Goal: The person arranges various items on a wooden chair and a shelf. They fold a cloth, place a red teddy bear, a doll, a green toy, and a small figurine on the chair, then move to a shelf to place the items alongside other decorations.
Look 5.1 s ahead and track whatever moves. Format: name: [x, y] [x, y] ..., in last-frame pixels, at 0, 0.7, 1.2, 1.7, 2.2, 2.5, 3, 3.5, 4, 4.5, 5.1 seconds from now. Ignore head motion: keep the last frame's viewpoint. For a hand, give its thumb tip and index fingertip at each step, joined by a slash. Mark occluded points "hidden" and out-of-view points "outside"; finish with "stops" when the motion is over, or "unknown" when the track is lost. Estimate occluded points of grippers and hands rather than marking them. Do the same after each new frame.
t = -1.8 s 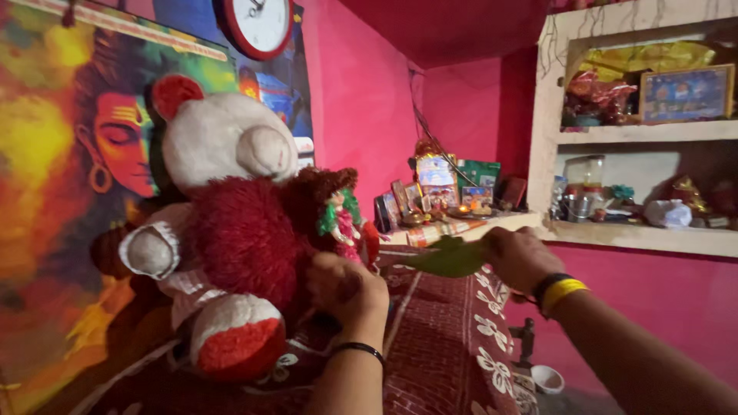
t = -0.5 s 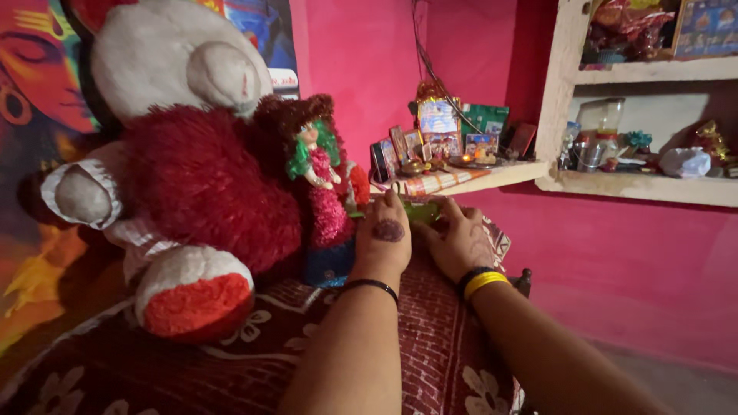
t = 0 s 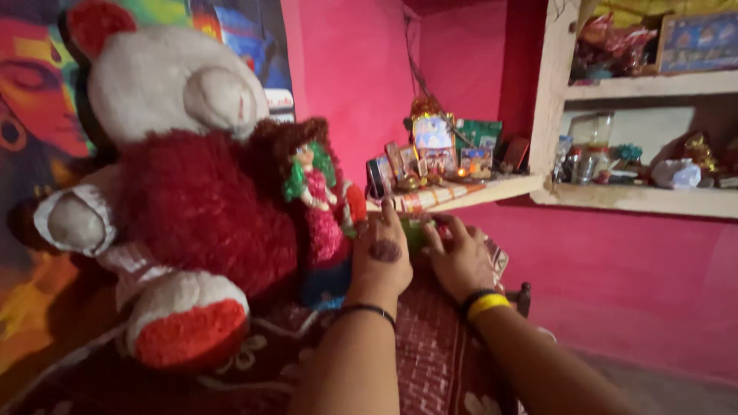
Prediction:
green plush parrot toy: [413, 233] [421, 230] [417, 227] [417, 229] [384, 239] stops
small red figurine: hidden hidden [454, 229] [457, 232] [478, 238] [485, 235] [482, 234] [415, 232] [322, 250] [326, 245] hidden
left hand: [398, 251]/[383, 201] [403, 245]/[411, 216] [397, 237]/[405, 212] [413, 253]/[408, 196] [424, 226]/[432, 207] [469, 262]/[476, 234] [478, 214]/[476, 214] [375, 152]/[401, 177] [305, 169]/[311, 180] [313, 168]/[310, 184] [325, 203]/[327, 198]
right hand: [428, 232]/[437, 217] [447, 225]/[449, 218] [466, 225]/[468, 220] [472, 225]/[471, 223] [510, 213]/[484, 220] [531, 202]/[479, 219] [480, 255]/[488, 230] [433, 278]/[437, 261] [356, 278]/[362, 246] [354, 267]/[360, 250] [347, 290]/[379, 242]

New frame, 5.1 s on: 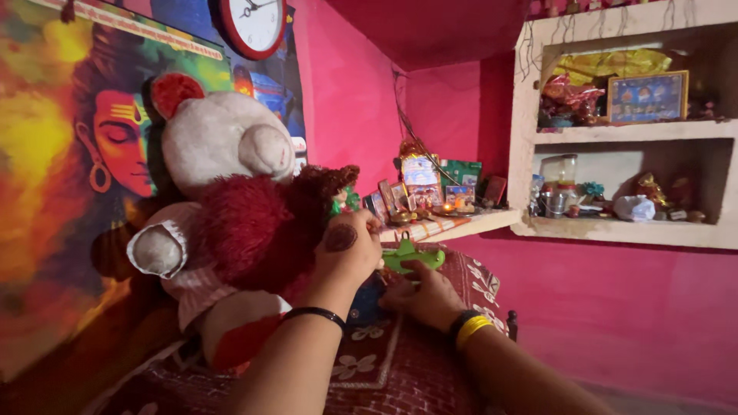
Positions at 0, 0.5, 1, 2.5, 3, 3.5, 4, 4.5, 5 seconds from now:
left hand: [376, 233]/[376, 230] [435, 229]/[432, 226] [624, 265]/[610, 250] unknown
right hand: [387, 304]/[407, 265] [453, 283]/[463, 267] [678, 327]/[670, 313] unknown

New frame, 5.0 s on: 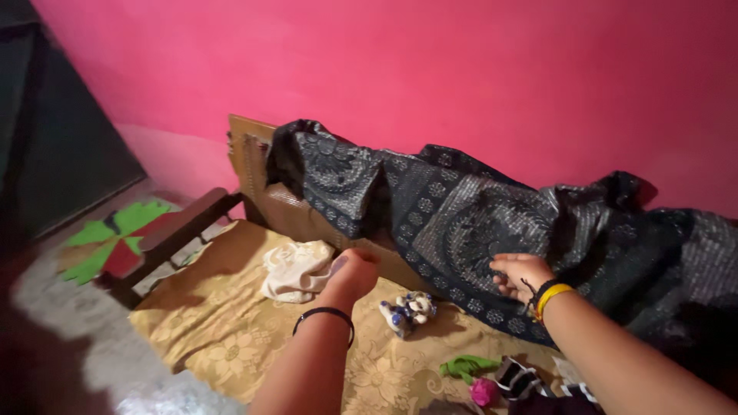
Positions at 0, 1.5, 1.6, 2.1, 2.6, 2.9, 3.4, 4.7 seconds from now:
soft doll in blue dress and cap: [408, 312] [408, 312] [408, 312] [411, 292] [400, 297] [332, 319] [339, 348] [349, 317]
green plush parrot toy: [469, 368] [469, 368] [469, 368] [456, 345] [463, 309] [424, 306] [377, 314] [284, 305]
left hand: [377, 263]/[376, 260] [408, 305]/[411, 290] [407, 304]/[408, 289] [411, 303]/[412, 288] [400, 301]/[399, 300] [365, 321]/[350, 322] [347, 325]/[344, 333] [277, 303]/[275, 304]
right hand: [493, 266]/[495, 260] [471, 300]/[469, 298] [462, 299]/[459, 297] [465, 341]/[459, 322] [455, 313]/[465, 300] [424, 294]/[425, 293] [376, 302]/[375, 310] [356, 303]/[352, 302]

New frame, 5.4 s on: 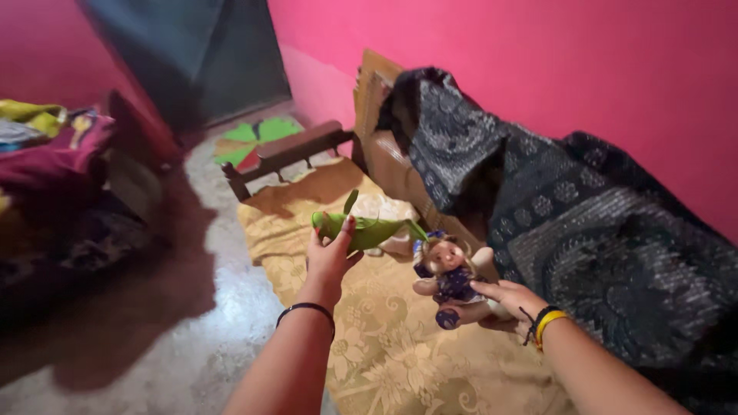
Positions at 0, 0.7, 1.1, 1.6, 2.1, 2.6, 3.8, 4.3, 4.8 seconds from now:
soft doll in blue dress and cap: [454, 280] [316, 242] [98, 344] hidden hidden hidden hidden hidden hidden
green plush parrot toy: [361, 231] [158, 308] outside hidden hidden hidden hidden hidden hidden
left hand: [349, 220]/[339, 220] [121, 306]/[111, 299] outside unknown
right hand: [476, 283]/[479, 291] [343, 248]/[339, 249] [161, 318]/[150, 316] unknown

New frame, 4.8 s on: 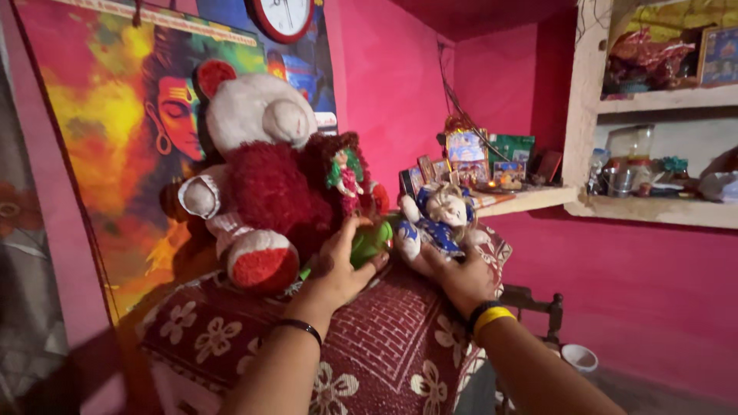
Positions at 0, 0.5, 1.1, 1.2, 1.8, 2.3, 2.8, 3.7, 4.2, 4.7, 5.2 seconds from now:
soft doll in blue dress and cap: [439, 227] [437, 234] [439, 232] [440, 230] [439, 232] [441, 229] [441, 234] [482, 208] [480, 215] [488, 207] [467, 204]
green plush parrot toy: [369, 242] [369, 269] [351, 225] [367, 240] [366, 254] [373, 247] [378, 243] [373, 243] [371, 233] [351, 211] [308, 207]
left hand: [383, 258]/[368, 224] [379, 280]/[367, 244] [370, 238]/[349, 208] [379, 255]/[362, 222] [377, 266]/[361, 237] [376, 270]/[360, 229] [387, 262]/[374, 222] [384, 270]/[369, 209] [386, 272]/[371, 213] [400, 240]/[354, 189] [366, 200]/[368, 188]
right hand: [425, 251]/[455, 240] [426, 255]/[455, 246] [426, 260]/[454, 252] [426, 258]/[453, 251] [426, 257]/[458, 250] [428, 258]/[452, 249] [430, 258]/[453, 250] [479, 243]/[471, 238] [487, 242]/[486, 234] [491, 232]/[486, 225] [484, 220]/[480, 223]

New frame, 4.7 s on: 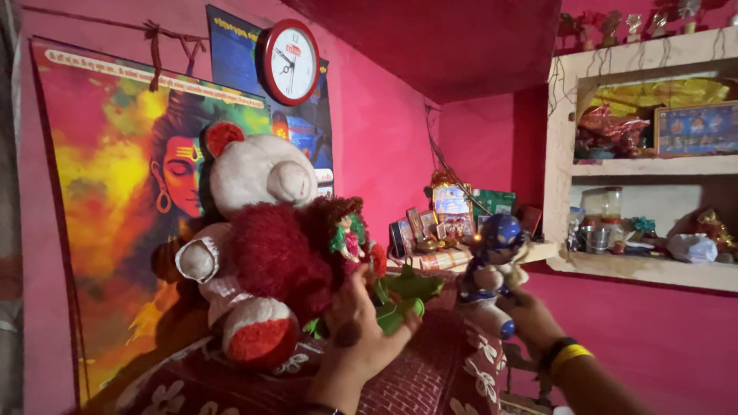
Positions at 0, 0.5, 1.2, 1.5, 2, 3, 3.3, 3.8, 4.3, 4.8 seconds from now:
soft doll in blue dress and cap: [492, 273] [470, 269] [354, 261] [279, 308] [263, 328] [269, 339] [283, 334] [288, 342] [298, 342] [313, 353]
green plush parrot toy: [393, 316] [352, 315] stops
left hand: [413, 315]/[365, 262] [375, 270]/[377, 258] [312, 185]/[328, 189] [301, 259]/[299, 226] [297, 296]/[285, 267] [307, 248]/[296, 243] [300, 269]/[295, 264] [301, 299]/[299, 276] [287, 319]/[289, 250] [339, 244]/[338, 236]
right hand: [498, 300]/[492, 292] [489, 287]/[485, 289] [390, 278]/[386, 280] [336, 322]/[337, 316] [319, 345]/[320, 313] [333, 332]/[328, 323] [340, 352]/[338, 342] [340, 330]/[335, 316] [348, 341]/[341, 327] [403, 290]/[400, 284]

